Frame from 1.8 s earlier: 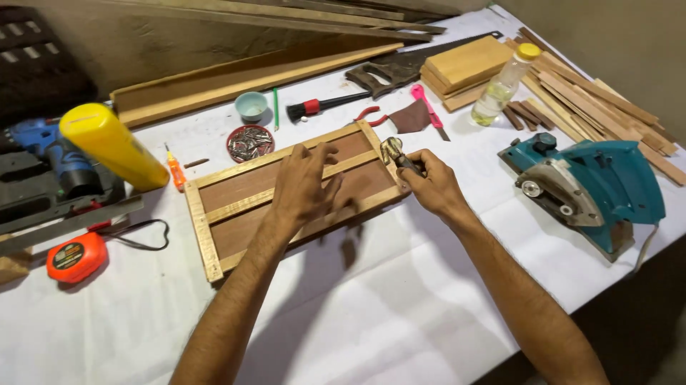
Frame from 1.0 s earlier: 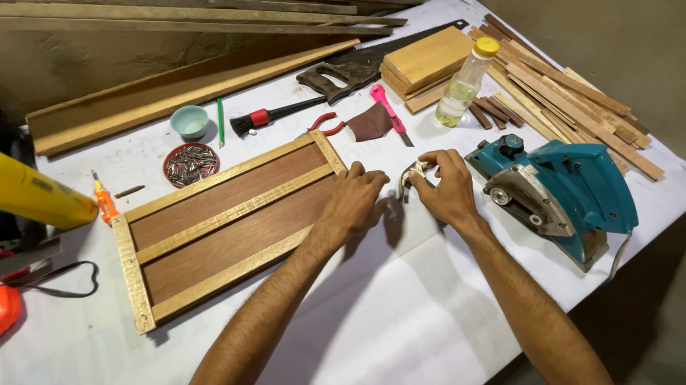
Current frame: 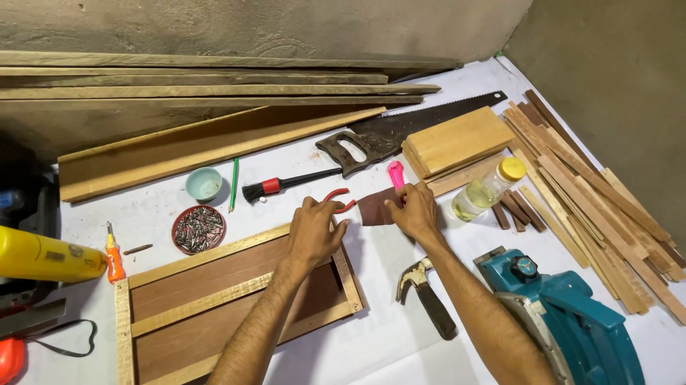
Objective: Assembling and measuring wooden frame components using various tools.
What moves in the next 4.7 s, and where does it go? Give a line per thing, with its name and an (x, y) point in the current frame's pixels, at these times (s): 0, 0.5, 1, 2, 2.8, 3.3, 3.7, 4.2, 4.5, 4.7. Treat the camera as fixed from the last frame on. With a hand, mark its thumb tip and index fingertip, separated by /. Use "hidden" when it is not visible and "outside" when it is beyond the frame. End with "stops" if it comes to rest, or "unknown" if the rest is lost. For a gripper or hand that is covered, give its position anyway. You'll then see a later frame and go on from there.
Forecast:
brown sandpaper with grey backing: (377, 206) (352, 217) (210, 373) outside (94, 374) outside (97, 365) outside (97, 371) (101, 361)
left hand: (349, 222)/(342, 208) (348, 229)/(338, 215) (191, 346)/(215, 325) outside outside/(77, 369) outside outside/(80, 361) outside outside/(80, 366) outside/(81, 360)
right hand: (386, 204)/(401, 193) (366, 212)/(371, 208) (242, 381)/(194, 365) outside outside/(83, 377) outside (127, 377)/(94, 371) outside outside/(90, 377) (125, 372)/(105, 362)

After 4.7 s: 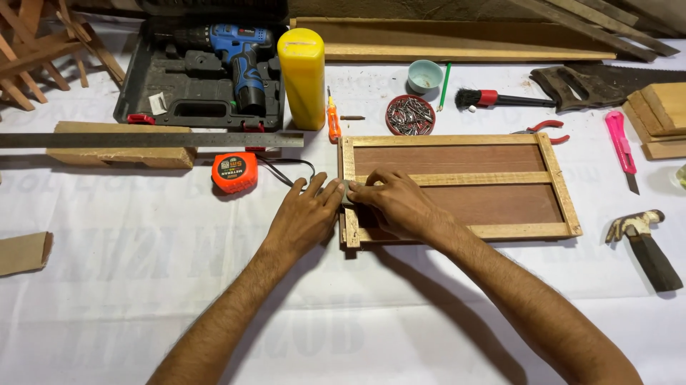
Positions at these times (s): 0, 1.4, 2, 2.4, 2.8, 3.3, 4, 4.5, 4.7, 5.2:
brown sandpaper with grey backing: (346, 194) (346, 202) (345, 189) (364, 185) (466, 171) (557, 200) (578, 205) (604, 190) (611, 164) (611, 151)
left hand: (329, 209)/(337, 184) (328, 222)/(336, 198) (328, 204)/(335, 183) (350, 180)/(351, 169) (481, 163)/(481, 155) (583, 193)/(580, 186) (609, 216)/(605, 207) (635, 191)/(633, 184) (636, 156)/(630, 153) (631, 138)/(614, 130)
right hand: (366, 208)/(351, 195) (384, 230)/(352, 205) (365, 214)/(347, 187) (373, 196)/(366, 184) (497, 181)/(480, 164) (602, 185)/(588, 180) (624, 213)/(613, 209) outside outside (655, 139)/(652, 141)

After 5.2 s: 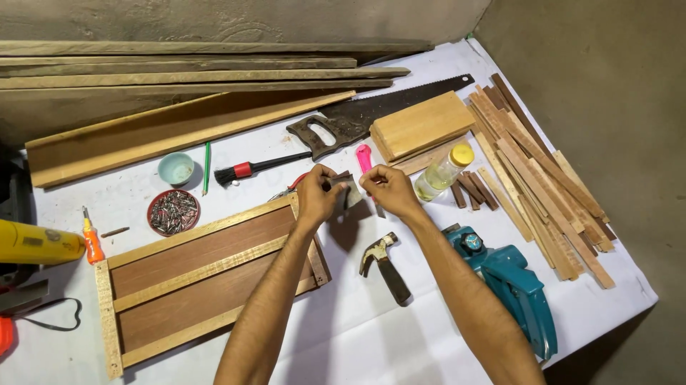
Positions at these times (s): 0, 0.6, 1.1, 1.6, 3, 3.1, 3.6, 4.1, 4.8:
brown sandpaper with grey backing: (346, 190) (349, 185) (355, 211) stops
left hand: (345, 184)/(332, 179) (346, 186)/(335, 175) (343, 184)/(336, 174) (273, 244)/(264, 224) (109, 336)/(95, 325) (105, 335)/(96, 326) (138, 329)/(116, 321) (283, 282)/(275, 262) (506, 258)/(499, 240)
right hand: (362, 181)/(362, 182) (354, 181)/(355, 177) (394, 158)/(395, 134) (346, 195)/(336, 170) (146, 337)/(150, 292) (144, 339)/(147, 293) (182, 316)/(192, 285) (322, 295)/(326, 263) (540, 272)/(535, 242)

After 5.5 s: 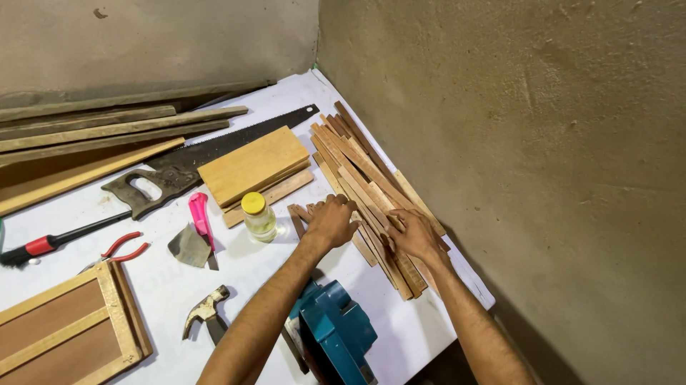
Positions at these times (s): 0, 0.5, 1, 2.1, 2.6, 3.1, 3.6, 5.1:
light wooden strip: (377, 212) (383, 206) (382, 209) (381, 181) (350, 200) (197, 254) (77, 324) outside
left hand: (357, 227)/(351, 210) (387, 237)/(379, 211) (381, 220)/(361, 206) (372, 179)/(378, 191) (319, 177)/(321, 163) (108, 244)/(114, 236) (82, 346)/(104, 288) outside
right hand: (385, 228)/(388, 214) (387, 224)/(387, 203) (384, 216)/(385, 200) (419, 212)/(414, 223) (411, 223)/(411, 237) (295, 246)/(299, 264) (175, 294)/(188, 307) outside

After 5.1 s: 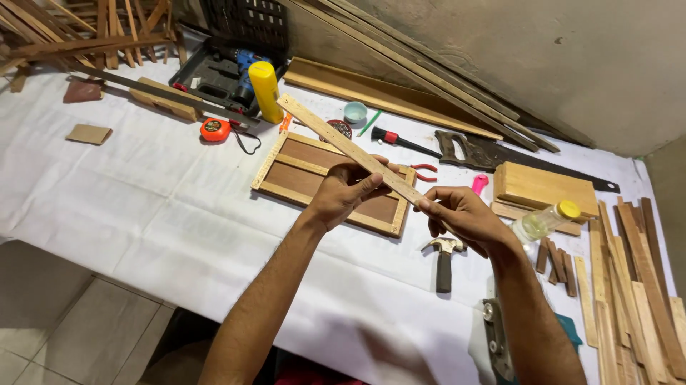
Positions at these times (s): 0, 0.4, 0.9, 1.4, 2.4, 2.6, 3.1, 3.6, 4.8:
light wooden strip: (381, 171) (314, 124) (265, 104) (252, 95) (140, 76) (121, 73) (134, 137) (174, 179) (202, 164)
left hand: (379, 176)/(389, 164) (298, 113)/(311, 107) (243, 88)/(263, 88) (230, 78)/(245, 77) (117, 51)/(128, 55) (103, 47)/(118, 50) (139, 121)/(147, 109) (175, 167)/(180, 163) (201, 143)/(202, 145)
right hand: (424, 202)/(420, 214) (338, 151)/(339, 161) (293, 135)/(298, 129) (281, 119)/(283, 118) (157, 102)/(162, 98) (130, 92)/(137, 92) (129, 127)/(144, 126) (170, 168)/(185, 168) (211, 152)/(224, 152)

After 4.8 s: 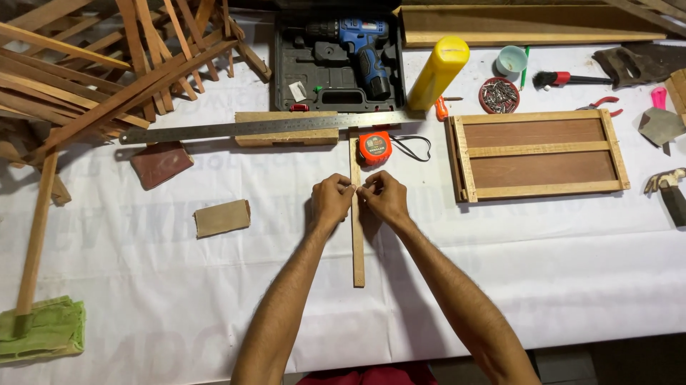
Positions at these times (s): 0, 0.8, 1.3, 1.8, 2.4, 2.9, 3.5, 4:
light wooden strip: (356, 209) (353, 212) (348, 208) (356, 183) (333, 166) (363, 153) (378, 150) (372, 207)
orange tape measure: (374, 148) (408, 144) (421, 141) (419, 168) stops
left hand: (355, 185)/(350, 186) (387, 164)/(392, 146) (357, 177)/(336, 169) (353, 194)/(341, 184) (287, 196)/(279, 177) (310, 195)/(311, 196) (350, 188)/(353, 184) (373, 212)/(368, 199)
right hand: (359, 189)/(369, 182) (393, 160)/(413, 136) (390, 163)/(400, 141) (385, 163)/(394, 158) (427, 136)/(421, 139) (382, 147)/(370, 140) (382, 138)/(379, 136) (374, 202)/(378, 191)

